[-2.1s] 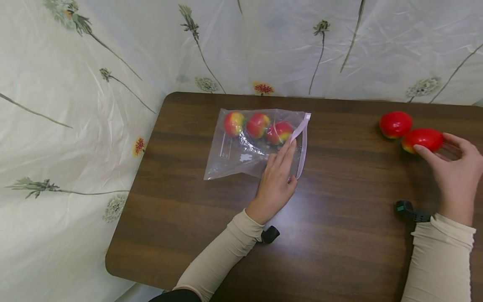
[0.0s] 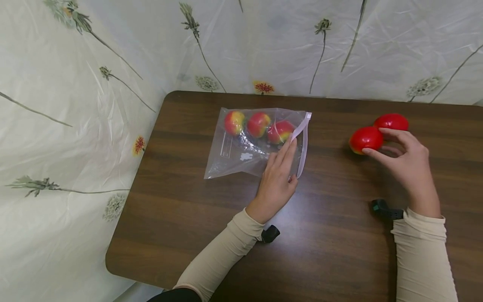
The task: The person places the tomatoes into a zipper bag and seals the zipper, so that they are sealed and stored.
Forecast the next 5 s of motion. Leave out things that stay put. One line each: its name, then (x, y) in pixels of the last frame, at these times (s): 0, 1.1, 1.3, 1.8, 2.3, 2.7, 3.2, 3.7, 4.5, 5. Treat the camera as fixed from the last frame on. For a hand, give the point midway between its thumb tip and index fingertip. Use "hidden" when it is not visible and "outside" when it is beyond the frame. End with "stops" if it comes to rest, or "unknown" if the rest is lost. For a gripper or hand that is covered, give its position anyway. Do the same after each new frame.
red tomato: (366, 140) (329, 146) (322, 147) (309, 145) (302, 146) (292, 147) (283, 145) (274, 148) (259, 145) (252, 146)
right hand: (377, 141) (340, 146) (334, 147) (319, 145) (310, 145) (303, 148) (302, 150) (299, 151) (293, 151) (283, 146)

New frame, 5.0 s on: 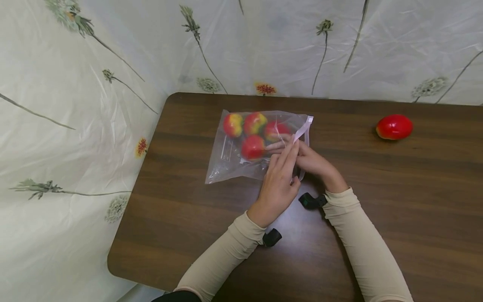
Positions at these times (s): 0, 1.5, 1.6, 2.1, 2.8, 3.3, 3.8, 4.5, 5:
right hand: (285, 148) (291, 154) (293, 155) (299, 153) (331, 141) (376, 129) (403, 126) stops

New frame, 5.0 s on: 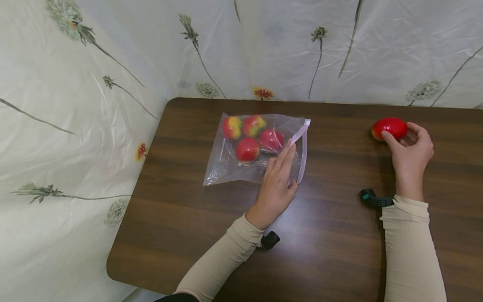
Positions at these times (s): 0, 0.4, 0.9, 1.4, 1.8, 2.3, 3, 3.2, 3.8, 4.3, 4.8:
red tomato: (389, 129) (389, 131) (387, 131) (369, 131) (348, 137) (326, 146) (302, 157) (299, 159) (293, 162) (283, 159) (270, 161)
right hand: (400, 128) (401, 130) (398, 130) (382, 131) (362, 136) (339, 143) (313, 155) (308, 156) (305, 158) (302, 162) (300, 165)

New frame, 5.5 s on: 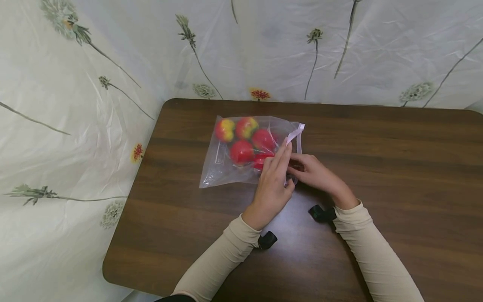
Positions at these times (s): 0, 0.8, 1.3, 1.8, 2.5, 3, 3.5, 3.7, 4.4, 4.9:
clear zipper bag: (251, 151) (253, 153) (253, 153) (253, 153) (256, 153) (256, 153) (258, 148) (265, 148) (274, 161) (278, 162)
left hand: (299, 162) (301, 163) (304, 160) (309, 165) (306, 165) (307, 164) (296, 156) (284, 142) (306, 107) (317, 114)
right hand: (290, 164) (291, 171) (292, 163) (305, 170) (304, 191) (303, 185) (310, 179) (317, 179) (324, 187) (328, 189)

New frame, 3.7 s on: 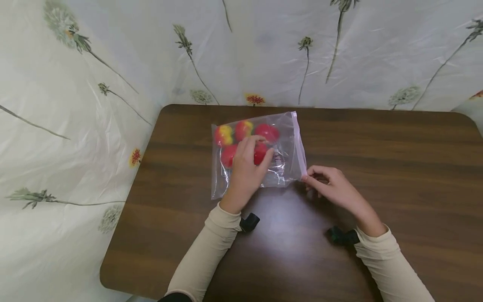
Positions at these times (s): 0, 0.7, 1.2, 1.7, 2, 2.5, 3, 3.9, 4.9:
clear zipper bag: (260, 151) (269, 163) (273, 164) (271, 168) (268, 170) (283, 177) (291, 183) (294, 187) (294, 188)
red tomato: (229, 156) hidden hidden hidden (242, 174) (267, 200) (290, 214) (293, 219) (293, 219)
red tomato: (260, 154) (260, 154) (260, 154) (264, 163) (266, 167) (283, 177) (295, 186) (297, 191) (297, 191)
left hand: (278, 144) (299, 110) (310, 117) (303, 118) (294, 113) (273, 115) (254, 129) (254, 135) (259, 136)
right hand: (311, 180) (318, 188) (322, 189) (325, 183) (331, 176) (350, 153) (354, 138) (350, 139) (354, 136)

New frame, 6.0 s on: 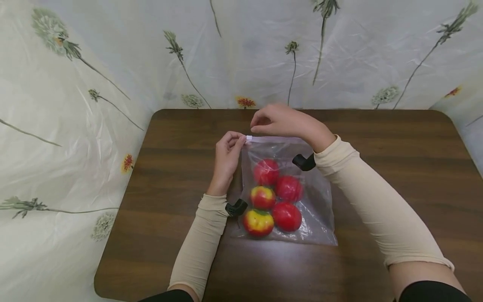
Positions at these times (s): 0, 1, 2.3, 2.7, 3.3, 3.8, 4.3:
clear zipper bag: (288, 190) (286, 191) (283, 190) (284, 190) (284, 190) (280, 186) (278, 185)
left hand: (255, 138) (254, 138) (244, 136) (246, 136) (247, 136) (242, 135) (239, 134)
right hand: (262, 133) (259, 144) (277, 143) (279, 143) (279, 144) (292, 143) (305, 141)

